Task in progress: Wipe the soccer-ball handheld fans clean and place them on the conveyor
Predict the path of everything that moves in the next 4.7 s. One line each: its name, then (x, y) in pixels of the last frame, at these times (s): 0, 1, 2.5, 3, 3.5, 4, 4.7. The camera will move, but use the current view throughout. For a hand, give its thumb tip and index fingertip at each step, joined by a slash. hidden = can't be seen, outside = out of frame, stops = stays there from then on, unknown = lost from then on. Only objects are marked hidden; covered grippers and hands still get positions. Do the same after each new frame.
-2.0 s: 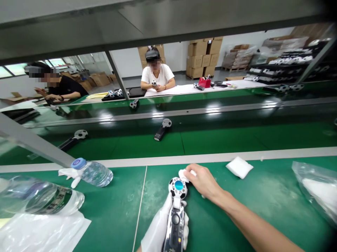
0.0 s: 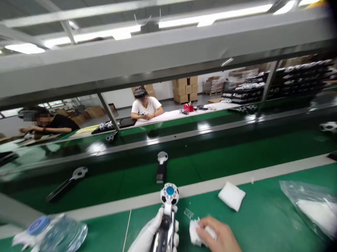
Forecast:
soccer-ball handheld fan: (167, 216) outside hidden hidden hidden outside outside
small white wiping cloth: (195, 232) (172, 230) (181, 221) stops
white folded cleaning pad: (232, 196) (232, 196) (232, 196) (229, 195) (230, 204) (175, 237) (175, 226)
left hand: (165, 207)/(175, 214) outside unknown
right hand: (200, 225)/(201, 233) (175, 226)/(178, 232) (216, 196)/(215, 188) (235, 201)/(227, 186) (248, 201)/(221, 192) (189, 250)/(174, 241) (185, 243)/(171, 238)

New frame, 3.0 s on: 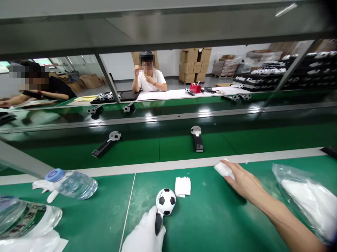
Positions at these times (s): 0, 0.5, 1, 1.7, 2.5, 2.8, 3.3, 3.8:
white folded cleaning pad: (224, 169) (223, 176) (178, 194) (178, 187) (173, 197) (175, 193) (174, 186) (175, 193)
right hand: (228, 175)/(222, 163) (239, 176)/(216, 167) (186, 204)/(174, 198) (182, 199)/(171, 196) (182, 202)/(168, 199) stops

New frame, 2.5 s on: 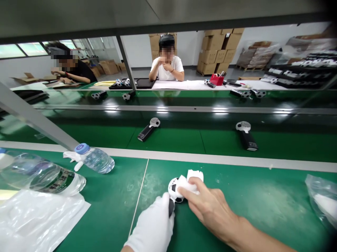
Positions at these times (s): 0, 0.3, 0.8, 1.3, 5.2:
soccer-ball handheld fan: (174, 199) (174, 200) (175, 200) (175, 201) (192, 127)
white folded cleaning pad: (185, 186) (187, 184) (186, 177) (187, 183) (238, 181)
left hand: (170, 210)/(169, 207) (174, 210)/(169, 204) (175, 216)/(171, 203) (175, 216)/(171, 204) (200, 132)/(195, 120)

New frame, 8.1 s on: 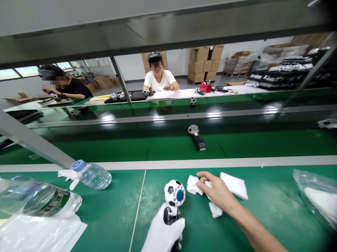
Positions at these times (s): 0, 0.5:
soccer-ball handheld fan: (173, 209) (183, 223)
left hand: (181, 219)/(181, 214) (191, 231)/(189, 226)
right hand: (199, 179)/(198, 177) (171, 194)/(165, 201)

